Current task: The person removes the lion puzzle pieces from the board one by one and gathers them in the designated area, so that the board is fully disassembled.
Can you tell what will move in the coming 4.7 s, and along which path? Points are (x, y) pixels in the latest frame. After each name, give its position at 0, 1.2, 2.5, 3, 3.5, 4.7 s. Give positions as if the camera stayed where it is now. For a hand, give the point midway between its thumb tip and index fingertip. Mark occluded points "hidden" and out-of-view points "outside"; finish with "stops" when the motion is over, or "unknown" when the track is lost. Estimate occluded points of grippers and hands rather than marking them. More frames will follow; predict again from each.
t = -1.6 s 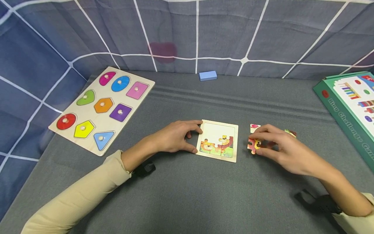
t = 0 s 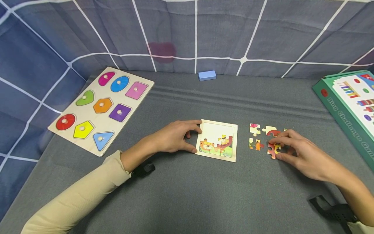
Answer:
right hand: (272, 149) (273, 151) (225, 143) (222, 145) (223, 144) (227, 141)

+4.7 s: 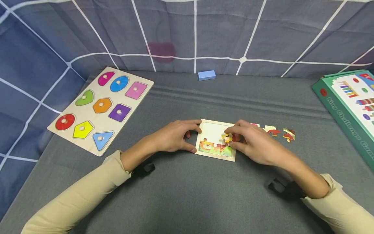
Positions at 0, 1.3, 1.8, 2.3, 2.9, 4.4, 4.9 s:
yellow and red-brown edge puzzle piece: (228, 138) (267, 145) (280, 149) (288, 152) stops
right hand: (227, 141) (265, 146) (279, 151) (288, 154) (289, 154) (209, 147) (204, 148)

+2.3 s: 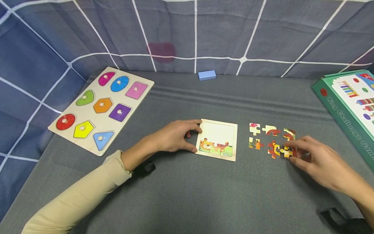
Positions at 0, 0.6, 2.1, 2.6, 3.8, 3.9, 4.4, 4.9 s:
right hand: (288, 153) (290, 154) (210, 147) (204, 148) stops

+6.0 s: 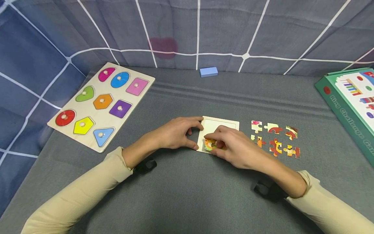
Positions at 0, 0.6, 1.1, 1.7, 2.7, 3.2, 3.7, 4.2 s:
orange cub face corner puzzle piece: (210, 144) (221, 147) (236, 151) (252, 154) (256, 160) stops
right hand: (207, 146) (218, 150) (234, 153) (250, 156) (254, 163) (255, 163) (244, 157) (218, 151)

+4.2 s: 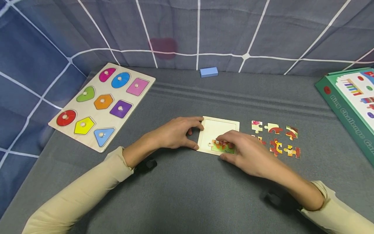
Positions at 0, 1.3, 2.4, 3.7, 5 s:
green and orange edge puzzle piece: (217, 146) (217, 146) (223, 145) (262, 156) (275, 165)
right hand: (218, 151) (216, 150) (222, 145) (258, 160) (272, 168)

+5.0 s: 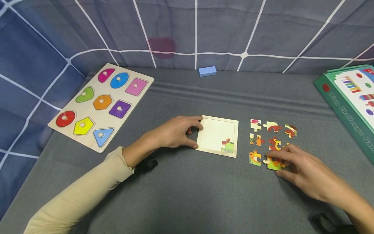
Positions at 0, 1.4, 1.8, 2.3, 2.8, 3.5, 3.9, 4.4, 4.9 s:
green corner puzzle piece with red tab: (228, 146) (228, 146) (228, 146) (228, 146) (228, 146) (228, 144) (230, 146) (235, 149) (250, 156)
right hand: (271, 167) (253, 160) (228, 153) (223, 150) (223, 150) (224, 147) (225, 149) (230, 154) (244, 160)

